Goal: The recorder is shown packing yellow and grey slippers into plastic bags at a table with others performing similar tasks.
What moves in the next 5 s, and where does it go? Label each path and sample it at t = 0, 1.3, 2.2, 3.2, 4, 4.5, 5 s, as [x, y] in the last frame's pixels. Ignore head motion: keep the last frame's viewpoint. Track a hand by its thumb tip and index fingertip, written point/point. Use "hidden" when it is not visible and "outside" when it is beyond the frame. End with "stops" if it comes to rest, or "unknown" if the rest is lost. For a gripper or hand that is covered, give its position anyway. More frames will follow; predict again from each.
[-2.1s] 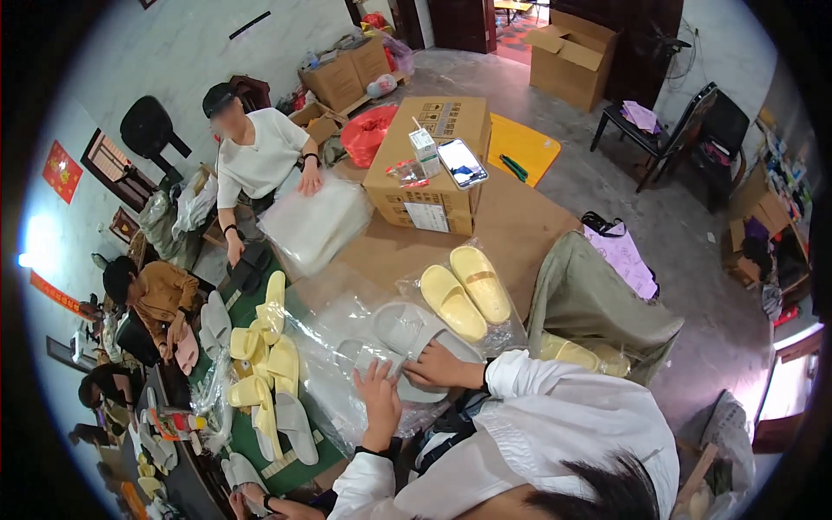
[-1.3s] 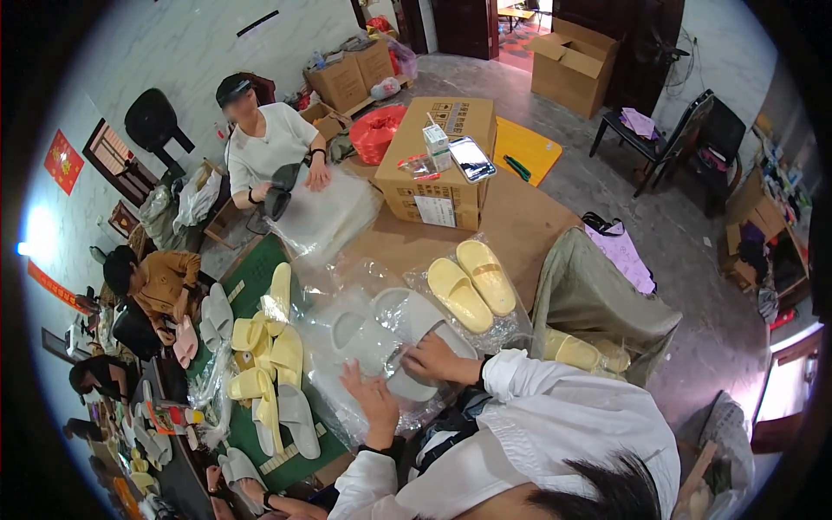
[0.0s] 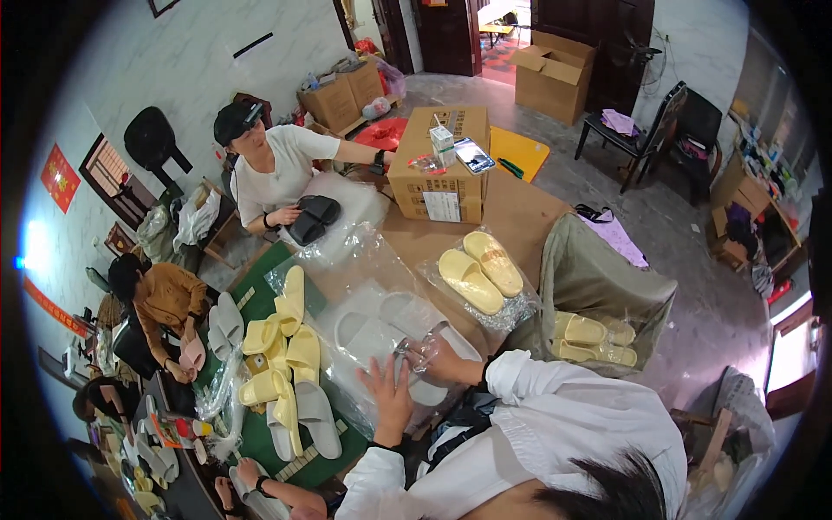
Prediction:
pair of grey slippers: [400, 342] [420, 368] [406, 398] [429, 355] [415, 352] [418, 348] [412, 337]
clear plastic bag: [370, 318] [375, 337] [375, 337] [375, 359] [375, 338] [377, 346] [383, 336]
left hand: [402, 382]/[407, 363] [374, 374]/[360, 365] [359, 387]/[348, 375] [345, 383]/[338, 372] [347, 376]/[341, 364] [378, 369]/[374, 354] [398, 369]/[402, 351]
right hand: [411, 361]/[404, 342] [421, 356]/[418, 354] [416, 381]/[410, 382] [437, 350]/[434, 343] [420, 359]/[416, 355] [428, 356]/[423, 337] [423, 353]/[418, 327]

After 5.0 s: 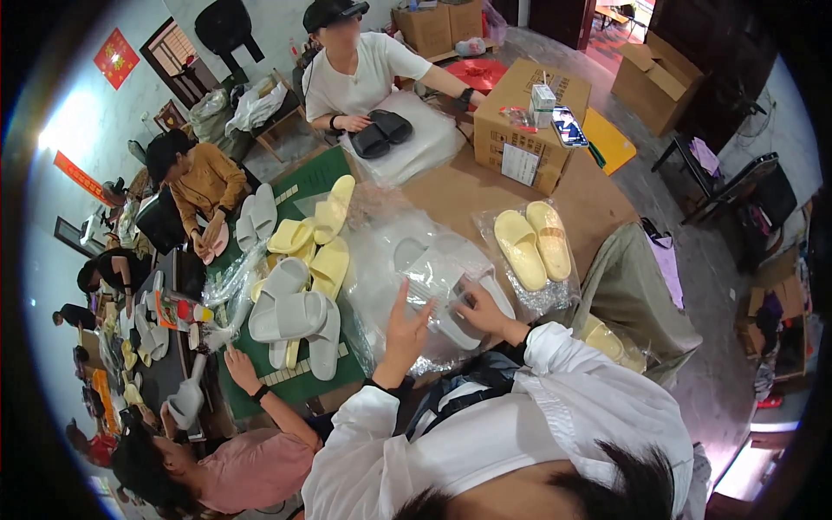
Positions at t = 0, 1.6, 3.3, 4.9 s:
pair of grey slippers: [449, 286] [479, 286] [537, 246] [648, 360]
clear plastic bag: [416, 273] [439, 283] [519, 257] [627, 354]
bagged pair of yellow slippers: [533, 244] [533, 244] [527, 292] [607, 335]
left hand: [425, 315]/[436, 299] [454, 297]/[461, 294] [453, 367]/[457, 361] unknown
right hand: [454, 306]/[458, 278] [482, 303]/[483, 264] [534, 313]/[542, 299] [593, 321]/[589, 328]

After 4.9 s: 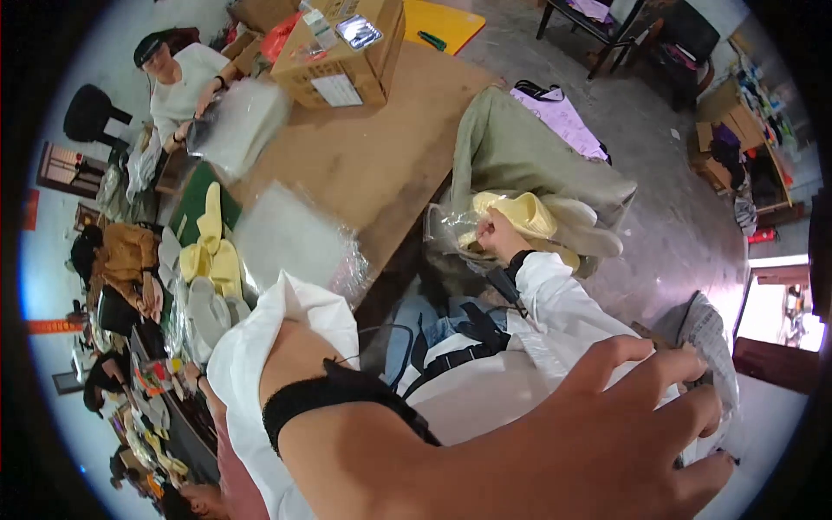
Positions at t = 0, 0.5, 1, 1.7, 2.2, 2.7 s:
bagged pair of yellow slippers: [514, 217] [521, 216] [513, 235] [527, 240] [515, 230] [535, 236]
large grey-green woven sack: [533, 169] [533, 169] [536, 186] [546, 185] [542, 180] [543, 176]
left hand: [710, 472]/[735, 423] [557, 303]/[571, 240] [482, 215]/[450, 192] [477, 239]/[481, 235] [463, 228]/[461, 231] [467, 242]/[463, 247]
right hand: [489, 208]/[488, 217] [504, 226]/[500, 228] [536, 238]/[527, 235] [544, 229]/[531, 232] [572, 220]/[603, 210] [480, 237]/[484, 228]

